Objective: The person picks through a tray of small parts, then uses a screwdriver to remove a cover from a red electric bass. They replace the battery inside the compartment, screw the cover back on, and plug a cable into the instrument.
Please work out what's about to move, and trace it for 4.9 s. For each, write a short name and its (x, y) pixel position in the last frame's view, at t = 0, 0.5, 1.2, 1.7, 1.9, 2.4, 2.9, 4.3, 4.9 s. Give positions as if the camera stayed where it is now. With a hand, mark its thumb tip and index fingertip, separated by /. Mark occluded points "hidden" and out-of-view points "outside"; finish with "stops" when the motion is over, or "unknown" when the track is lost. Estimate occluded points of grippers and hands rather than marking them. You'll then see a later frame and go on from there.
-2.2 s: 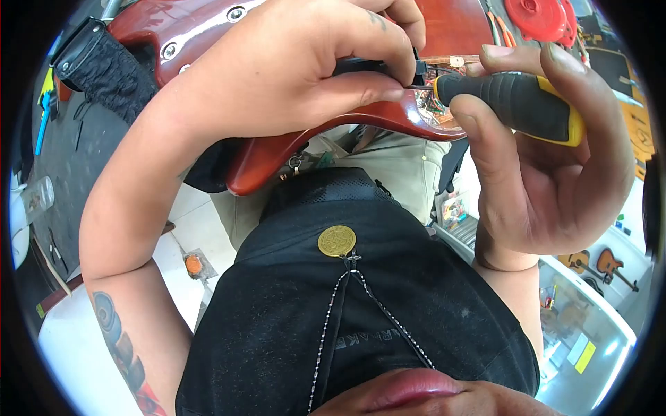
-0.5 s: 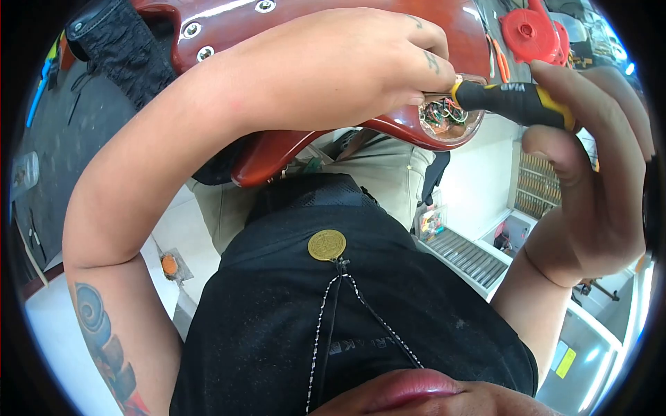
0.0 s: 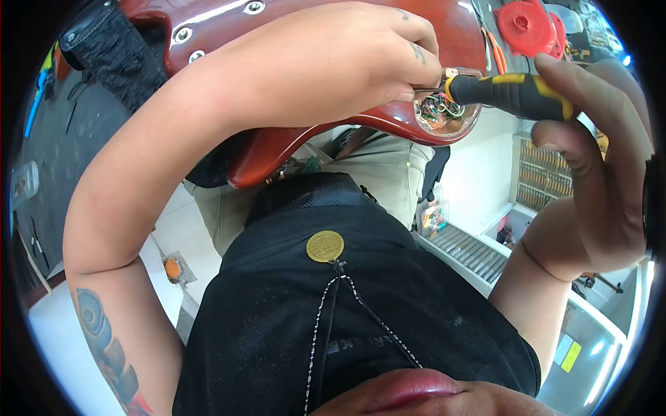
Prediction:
black and yellow screwdriver: (489, 92) (484, 97) (487, 112) (490, 106) (492, 114) (495, 113) (486, 99) (477, 95) (464, 99)
black battery compartment cover: hidden (438, 79) (433, 80) (432, 79) (434, 82) (418, 82) (423, 76) (411, 74) hidden
left hand: (404, 100)/(420, 89) (402, 95)/(414, 85) (402, 96)/(417, 88) (400, 93)/(414, 89) (406, 102)/(418, 97) (386, 80)/(409, 81) (425, 109)/(436, 88) (428, 115)/(448, 98) (392, 86)/(430, 84)
right hand: (498, 144)/(555, 58) (483, 162)/(552, 82) (504, 158)/(561, 74) (536, 132)/(547, 70) (512, 167)/(557, 102) (522, 162)/(562, 94) (523, 161)/(545, 74) (511, 113)/(522, 65) (474, 129)/(496, 88)

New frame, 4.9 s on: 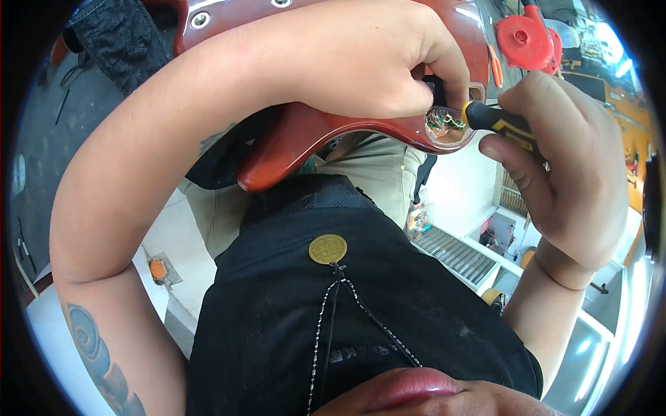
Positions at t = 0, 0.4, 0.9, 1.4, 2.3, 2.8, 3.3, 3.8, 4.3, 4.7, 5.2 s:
black and yellow screwdriver: (489, 118) (499, 113) (499, 114) (500, 113) (476, 114) (481, 106) (516, 136) (540, 179) (536, 185) (536, 191) (520, 132)
black battery compartment cover: hidden hidden hidden hidden (441, 89) (442, 93) (439, 92) (424, 97) (387, 94) (365, 86) (348, 78)
left hand: (437, 102)/(463, 102) (456, 124)/(465, 117) (448, 119)/(455, 110) (442, 109)/(457, 105) (438, 98)/(465, 98) (444, 93)/(459, 94) (435, 86)/(459, 88) (439, 66)/(457, 71) (373, 97)/(377, 95) (332, 70)/(366, 75) (358, 136)/(406, 85)
right hand: (494, 145)/(519, 112) (543, 151)/(555, 111) (539, 142)/(549, 93) (526, 154)/(532, 103) (489, 141)/(490, 112) (485, 122)/(495, 94) (519, 148)/(541, 122) (542, 190)/(551, 176) (538, 194)/(547, 179) (538, 200)/(545, 185) (521, 140)/(517, 132)

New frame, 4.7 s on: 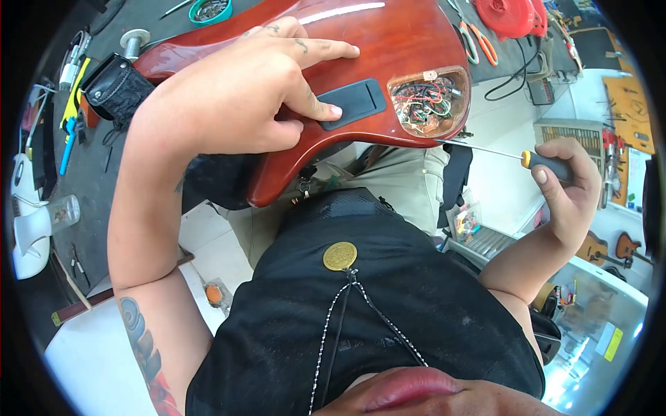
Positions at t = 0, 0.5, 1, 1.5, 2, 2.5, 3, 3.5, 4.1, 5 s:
black and yellow screwdriver: (531, 160) (525, 105) (470, 28) stops
black battery compartment cover: (351, 103) (334, 100) (334, 100) (334, 100) (334, 100) (334, 100) (346, 105) (354, 98) (371, 92) (341, 101)
left hand: (290, 105)/(320, 100) (321, 151)/(341, 99) (406, 147)/(430, 106) (410, 145)/(432, 111) (382, 128)/(409, 87) (285, 169)/(288, 134) (149, 145)/(143, 134) (153, 148)/(148, 138) (158, 142)/(155, 133) (162, 141)/(160, 134)
right hand: (535, 170)/(544, 152) (528, 113)/(524, 106) (472, 30)/(481, 27) (460, 122)/(464, 114) (455, 114)/(460, 104) (386, 140)/(383, 117) (356, 128)/(332, 113) (366, 115)/(358, 97) (379, 111)/(397, 89) (366, 120)/(352, 107)

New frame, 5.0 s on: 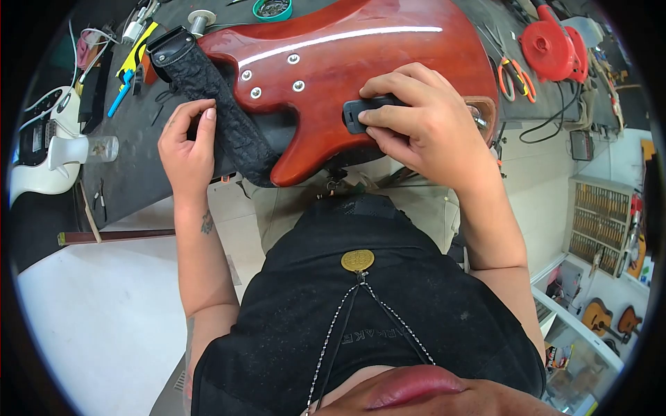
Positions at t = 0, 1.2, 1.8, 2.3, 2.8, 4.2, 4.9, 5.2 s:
black battery compartment cover: (373, 111) (367, 112) (367, 112) (367, 112) hidden (395, 110) (376, 109) (386, 108)
left hand: (210, 110)/(210, 104) (337, 119)/(368, 101) (299, 38)/(310, 25) (238, 111)/(239, 100) (236, 112)/(235, 103) (237, 105)/(238, 95) stops
right hand: (386, 130)/(374, 115) (373, 168)/(370, 161) (393, 190)/(395, 183) (376, 131)/(369, 123) (362, 120)/(345, 117) (398, 127)/(400, 97) (381, 137)/(366, 117) (372, 134)/(355, 123)

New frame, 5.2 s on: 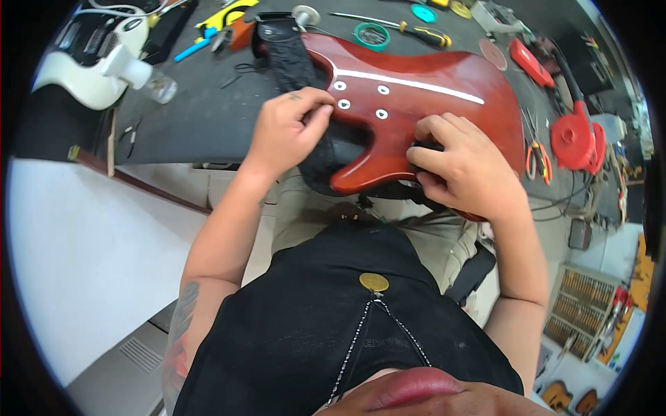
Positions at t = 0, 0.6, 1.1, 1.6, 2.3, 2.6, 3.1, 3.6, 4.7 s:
red electric bass body: (416, 102) (416, 102) (416, 102) (416, 102) (416, 102) (416, 102) (416, 102) (417, 118) (438, 152)
black battery compartment cover: (442, 157) (459, 161) (454, 160) (430, 158) stops
left hand: (327, 108)/(330, 102) (326, 108)/(327, 103) (327, 108)/(328, 102) (327, 109)/(329, 101) (328, 111)/(330, 103) (323, 117)/(326, 109) (363, 171)/(365, 155) (356, 208)/(351, 163) (477, 356)/(505, 240)
right hand: (432, 174)/(426, 160) (446, 167)/(455, 150) (455, 173)/(461, 145) (438, 178)/(444, 162) (428, 206)/(430, 166) (409, 244)/(414, 229) (519, 205)/(518, 213) (525, 169)/(528, 173) (545, 153)/(524, 185)

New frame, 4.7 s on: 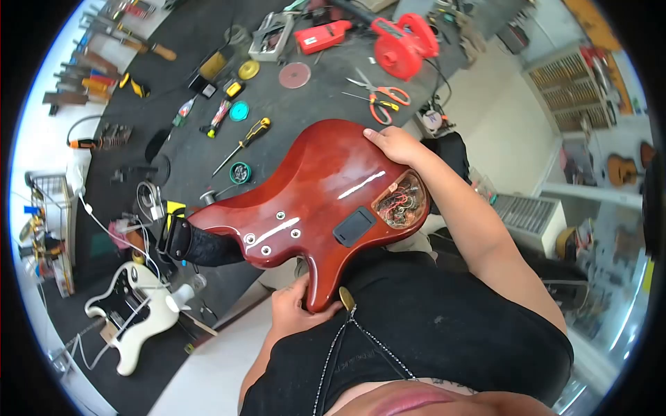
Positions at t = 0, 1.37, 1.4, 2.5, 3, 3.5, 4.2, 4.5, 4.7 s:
red electric bass body: (317, 198) (547, 141) (549, 137) (542, 6) outside stops
left hand: (336, 302)/(322, 273) (605, 184)/(612, 170) (606, 175)/(612, 161) (564, 2)/outside outside outside outside stops
right hand: (365, 131)/(379, 149) (539, 183)/(523, 183) (540, 180)/(525, 180) (549, 166)/(548, 168) (565, 57)/(563, 59) outside outside (533, 0)/outside (533, 2)/outside

